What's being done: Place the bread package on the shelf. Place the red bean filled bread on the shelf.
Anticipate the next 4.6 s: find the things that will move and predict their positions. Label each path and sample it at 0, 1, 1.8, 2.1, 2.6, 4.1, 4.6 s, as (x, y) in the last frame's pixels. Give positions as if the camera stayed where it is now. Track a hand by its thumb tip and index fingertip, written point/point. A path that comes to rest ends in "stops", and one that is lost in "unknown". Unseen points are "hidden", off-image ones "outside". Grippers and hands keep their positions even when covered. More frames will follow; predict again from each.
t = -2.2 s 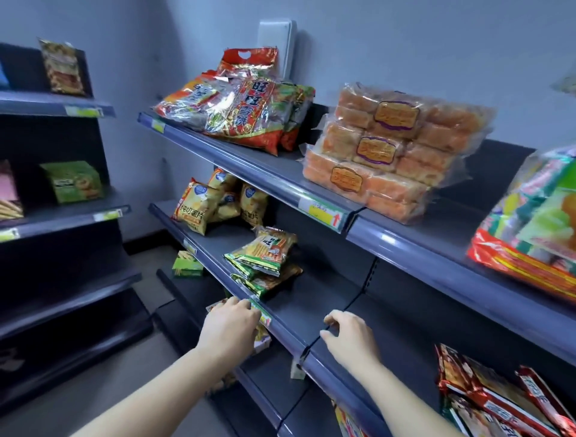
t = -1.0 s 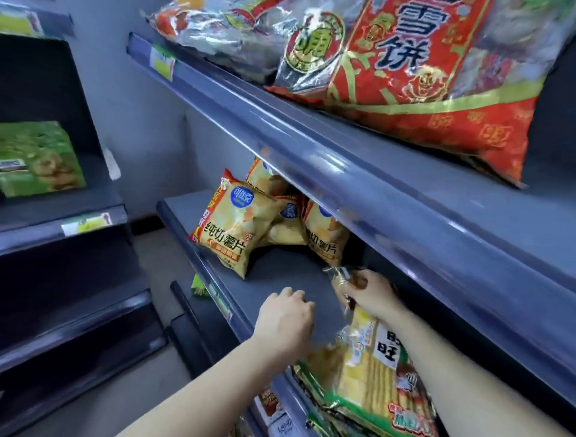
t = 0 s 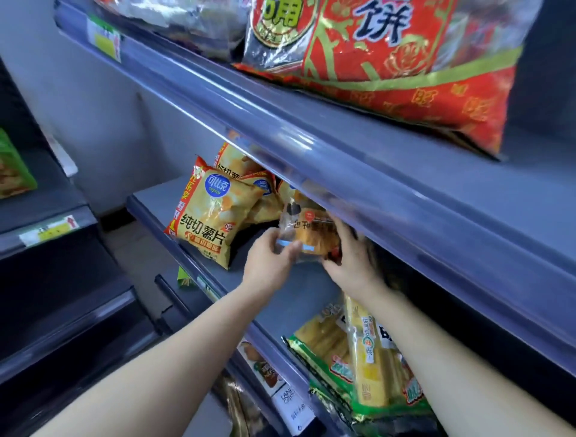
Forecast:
clear-wrapped toast bread package: (309, 232) outside hidden hidden hidden hidden hidden
left hand: (299, 241)/(293, 241) (517, 427)/(447, 361) unknown
right hand: (319, 254)/(333, 223) outside unknown

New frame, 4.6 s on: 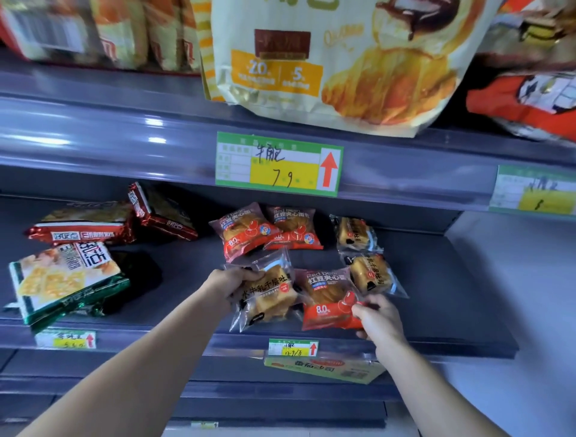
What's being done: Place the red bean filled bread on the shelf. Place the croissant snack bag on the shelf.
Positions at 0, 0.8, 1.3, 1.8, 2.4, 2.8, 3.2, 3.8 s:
clear-wrapped toast bread package: (266, 292) (330, 253) (352, 261) (356, 322) hidden hidden hidden hidden
red bean bread packet: (328, 298) (302, 292) (302, 292) (302, 292) hidden hidden hidden hidden
cream croissant snack bag: (342, 59) (342, 59) (342, 59) (342, 59) (328, 57) (303, 71) (314, 63) (378, 44)
yellow and red snack bag: (531, 41) (531, 41) (531, 41) (531, 41) (531, 41) outside outside outside
left hand: (265, 280)/(258, 279) (308, 242)/(295, 239) (312, 231)/(315, 232) (307, 197)/(300, 195) outside (434, 49)/outside (441, 30)/outside outside
right hand: (352, 307)/(357, 298) (342, 262)/(344, 251) (364, 247)/(363, 245) (435, 208)/(433, 212) (525, 39)/outside outside outside outside

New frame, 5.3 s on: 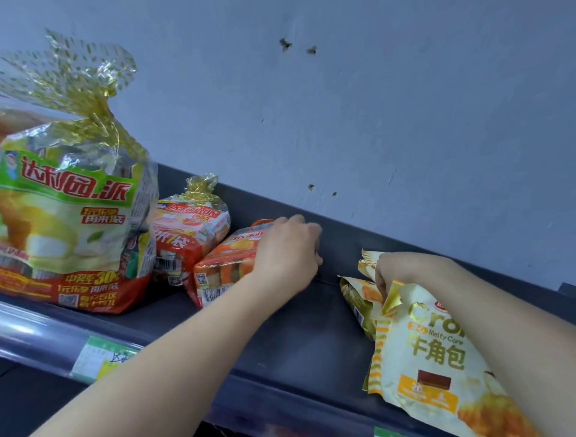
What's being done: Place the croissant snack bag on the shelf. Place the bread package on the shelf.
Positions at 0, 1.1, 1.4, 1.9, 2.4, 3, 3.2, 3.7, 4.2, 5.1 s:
cream croissant snack bag: (364, 296) (385, 241) (383, 233) (341, 255) stops
orange multipack of small breads: (236, 263) (241, 243) (247, 236) (250, 269) (249, 290) stops
red cake bag with gold tie: (187, 230) (187, 230) (187, 230) (187, 230) (188, 229) (215, 175) (217, 169) (182, 223) stops
large green-label pie bag with gold tie: (72, 216) (72, 216) (72, 216) (72, 216) (94, 225) (44, 200) (82, 209) (110, 219) (50, 202) (50, 202)
stack of clear sachima pastry packs: hidden outside outside outside outside outside outside outside outside (27, 178)
left hand: (319, 248)/(314, 245) (277, 200)/(263, 209) (279, 204)/(264, 214) (331, 312)/(307, 295) (132, 216)/(96, 133) (31, 154)/(8, 123) (76, 167)/(64, 135) (111, 215)/(81, 126) outside unknown
right hand: (384, 288)/(384, 290) (437, 225)/(441, 239) (427, 218)/(431, 234) (359, 272)/(379, 265) (168, 254)/(176, 222) (251, 186)/(247, 186) (246, 170)/(245, 178) (166, 111)/(181, 114) outside outside/(2, 118)

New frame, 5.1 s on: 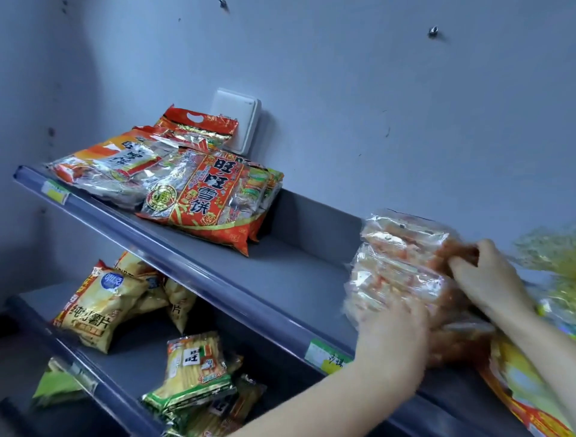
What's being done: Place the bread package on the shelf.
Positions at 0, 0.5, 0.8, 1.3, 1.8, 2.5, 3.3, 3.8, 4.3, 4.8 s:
clear-wrapped toast bread package: hidden (362, 277) (368, 277) (361, 275) (347, 221) (522, 391) outside hidden outside outside
stack of clear sachima pastry packs: (416, 288) (427, 288) (426, 300) (420, 301) (409, 296) (399, 265) (399, 265) (399, 265) hidden hidden
right hand: (443, 264)/(453, 252) (414, 284)/(444, 242) (420, 282)/(453, 237) (416, 283)/(447, 237) (413, 281)/(461, 238) (574, 379)/outside unknown

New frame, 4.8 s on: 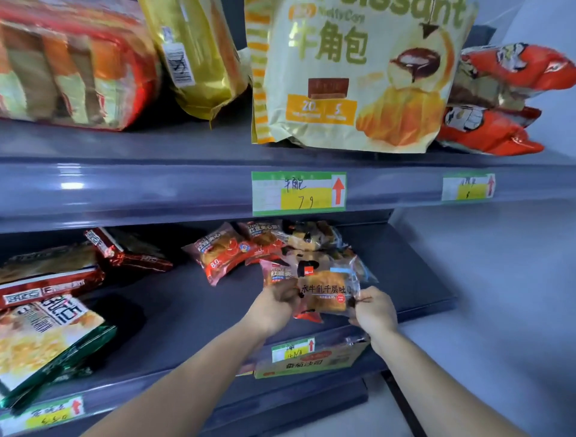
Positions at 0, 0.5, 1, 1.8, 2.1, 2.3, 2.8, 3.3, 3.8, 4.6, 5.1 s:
clear-wrapped toast bread package: (326, 288) (339, 291) (306, 302) (308, 286) (301, 281) (301, 278) (309, 280) (312, 296) (315, 296) (321, 331) (321, 331)
clear-wrapped toast bread package: (358, 268) (358, 268) (358, 268) (358, 268) (358, 268) (358, 268) (346, 264) (344, 254) (319, 250) (315, 267) (315, 267)
clear-wrapped toast bread package: (306, 236) (306, 236) (306, 236) (306, 236) (306, 236) (306, 236) (306, 236) (306, 236) (308, 232) (300, 232) (280, 249)
red bean bread packet: (281, 278) (290, 287) (232, 292) stops
red bean bread packet: (265, 239) (265, 239) (265, 239) (265, 239) (265, 239) (265, 239) (265, 239) (265, 239) (265, 239) (269, 239) (251, 249)
left hand: (290, 299)/(304, 289) (316, 302)/(301, 271) (262, 307)/(242, 273) (297, 272)/(292, 273) (317, 287)/(315, 277) (320, 279)/(306, 266) (314, 267)/(309, 266) (318, 300)/(297, 249) (319, 300)/(297, 241) (258, 252)/(260, 227) (238, 241)/(238, 227)
right hand: (362, 309)/(349, 298) (370, 306)/(363, 302) (338, 300)/(334, 298) (336, 284)/(334, 288) (321, 283)/(322, 283) (327, 278)/(326, 277) (344, 267)/(348, 260) (340, 250)/(330, 239) (323, 246)/(319, 229) (317, 224)/(321, 222) (318, 234)/(317, 233)

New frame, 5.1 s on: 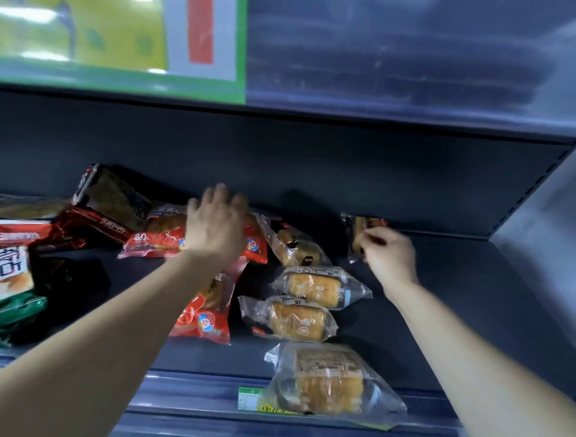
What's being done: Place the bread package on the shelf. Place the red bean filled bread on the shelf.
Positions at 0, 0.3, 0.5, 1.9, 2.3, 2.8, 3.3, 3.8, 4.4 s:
clear-wrapped toast bread package: (318, 287) (318, 287) (318, 287) (318, 287) (318, 287) (318, 287) (318, 287) (316, 254) (309, 251)
clear-wrapped toast bread package: (364, 234) (367, 238) (354, 245) (354, 228) (324, 205) (319, 198) stops
clear-wrapped toast bread package: (295, 245) (308, 246) (305, 247) (315, 242) (315, 239) (324, 230) (319, 230) (318, 218) (318, 218)
red bean bread packet: (247, 236) (231, 227) stops
left hand: (236, 223)/(244, 205) (311, 258)/(298, 245) (301, 249)/(289, 222) (298, 240)/(300, 231) (296, 241)/(298, 227) (298, 239)/(309, 209) (280, 234)/(300, 227) (295, 221)/(289, 235) (287, 247)/(289, 238)
right hand: (358, 235)/(356, 233) (379, 237)/(384, 237) (357, 247)/(378, 246) (339, 241)/(358, 233) (347, 230)/(361, 180) (347, 230)/(342, 215) (366, 242)/(358, 238) (349, 260)/(338, 252) (336, 234)/(342, 255)

